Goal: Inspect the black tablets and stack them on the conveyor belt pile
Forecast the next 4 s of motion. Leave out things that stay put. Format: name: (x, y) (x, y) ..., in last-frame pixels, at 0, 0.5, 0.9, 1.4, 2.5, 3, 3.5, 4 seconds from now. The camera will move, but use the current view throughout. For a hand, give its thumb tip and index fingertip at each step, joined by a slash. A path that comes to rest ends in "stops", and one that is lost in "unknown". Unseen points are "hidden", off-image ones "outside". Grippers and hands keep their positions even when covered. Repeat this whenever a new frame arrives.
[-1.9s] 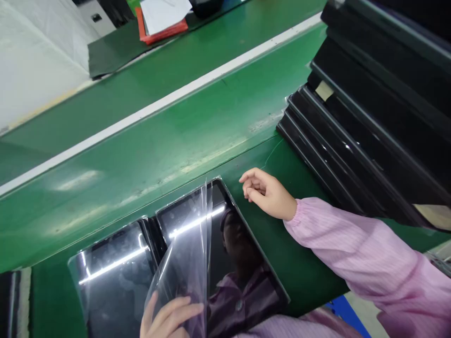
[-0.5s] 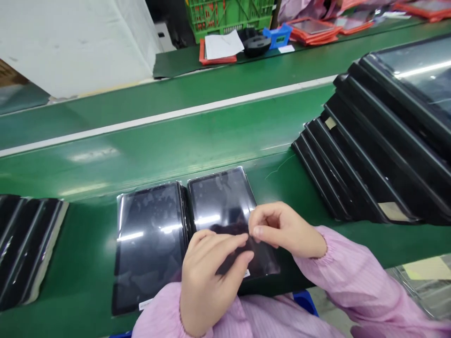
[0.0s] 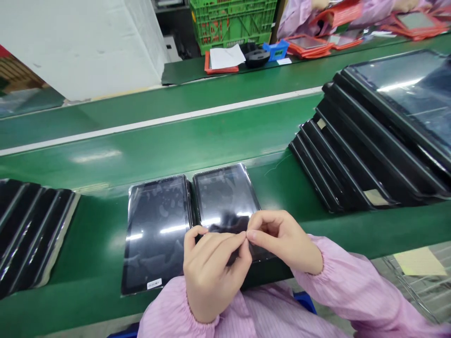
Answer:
left hand: (239, 233)/(247, 242) (228, 240)/(230, 257) (234, 246)/(239, 256) (231, 250)/(233, 261) (235, 311)/(237, 329) (195, 300)/(195, 316) (176, 274)/(175, 292) (213, 256)/(218, 259)
right hand: (239, 239)/(252, 243) (232, 250)/(246, 255) (233, 253)/(247, 255) (234, 252)/(244, 261) (241, 314)/(253, 331) (262, 281)/(248, 281) (256, 174)/(254, 169) (244, 158)/(242, 163)

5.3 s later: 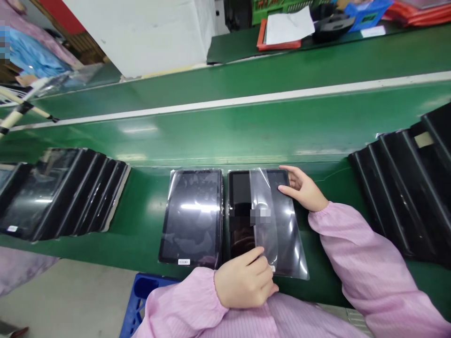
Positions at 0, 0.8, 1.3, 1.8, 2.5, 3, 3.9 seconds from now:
black tablet: (263, 219) (263, 224) (269, 230) (209, 232) (198, 225) (197, 228) (195, 232)
clear protective film with label: (276, 223) (267, 227) (273, 231) (211, 231) (200, 225) (199, 228) (197, 232)
left hand: (282, 285)/(268, 281) (238, 235)/(228, 223) (240, 239)/(234, 226) unknown
right hand: (277, 187)/(278, 168) (283, 202)/(287, 190) (300, 206)/(302, 189) (235, 216)/(240, 189) (215, 213)/(227, 189) stops

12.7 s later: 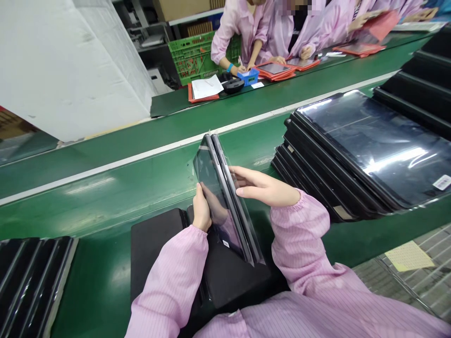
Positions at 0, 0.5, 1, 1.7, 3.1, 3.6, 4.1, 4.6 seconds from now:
black tablet: (236, 199) (235, 199) (237, 200) (238, 200) (236, 214) (244, 230) (235, 251) (239, 249)
black tablet: (220, 202) (219, 202) (220, 202) (220, 203) (221, 214) (227, 227) (221, 252) (227, 250)
clear protective film with label: (216, 202) (216, 202) (216, 202) (217, 203) (217, 214) (222, 225) hidden hidden
right hand: (234, 192)/(216, 170) (231, 195)/(213, 170) (235, 195)/(215, 170) (235, 196)/(213, 171) (238, 200)/(220, 173) (241, 197)/(228, 142) (220, 213)/(215, 154) (229, 204)/(218, 153)

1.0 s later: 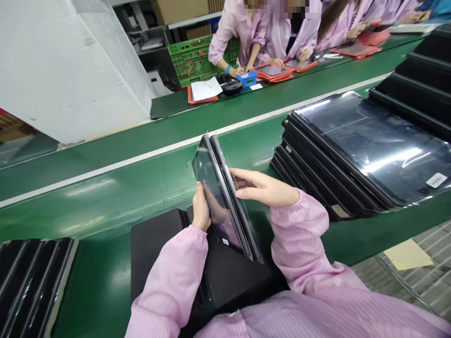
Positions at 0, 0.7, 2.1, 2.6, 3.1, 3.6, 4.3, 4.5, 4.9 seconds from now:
black tablet: (236, 199) (237, 200) (235, 213) (242, 227) (233, 247) (237, 246) (241, 252) (240, 250) (238, 246)
black tablet: (219, 202) (220, 202) (220, 213) (226, 224) (219, 248) (225, 247) (228, 253) (228, 250) (226, 247)
clear protective film with label: (216, 202) (216, 202) (216, 213) (220, 222) hidden hidden hidden hidden hidden
right hand: (233, 194)/(213, 170) (234, 195)/(212, 171) (236, 199)/(218, 173) (238, 195)/(226, 143) (218, 211)/(213, 154) (226, 202)/(216, 152) (229, 207)/(218, 160) (229, 213)/(217, 156) (228, 215)/(218, 154)

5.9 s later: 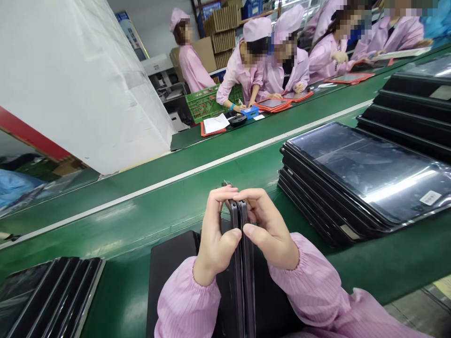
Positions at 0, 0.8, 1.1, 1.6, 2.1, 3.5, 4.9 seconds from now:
black tablet: (248, 268) (256, 273) (244, 255) (238, 229) (234, 228) (231, 233) (222, 251)
black tablet: (237, 268) (238, 269) (225, 260) (224, 233) (221, 233) (219, 238) (211, 254)
clear protective film with label: hidden (233, 266) (222, 260) (221, 236) (219, 237) (215, 242) hidden
right hand: (241, 225)/(234, 201) (244, 237)/(240, 210) (242, 300)/(255, 255) (245, 282)/(217, 210) (240, 294)/(218, 210) (240, 292)/(213, 215) outside/(210, 223)

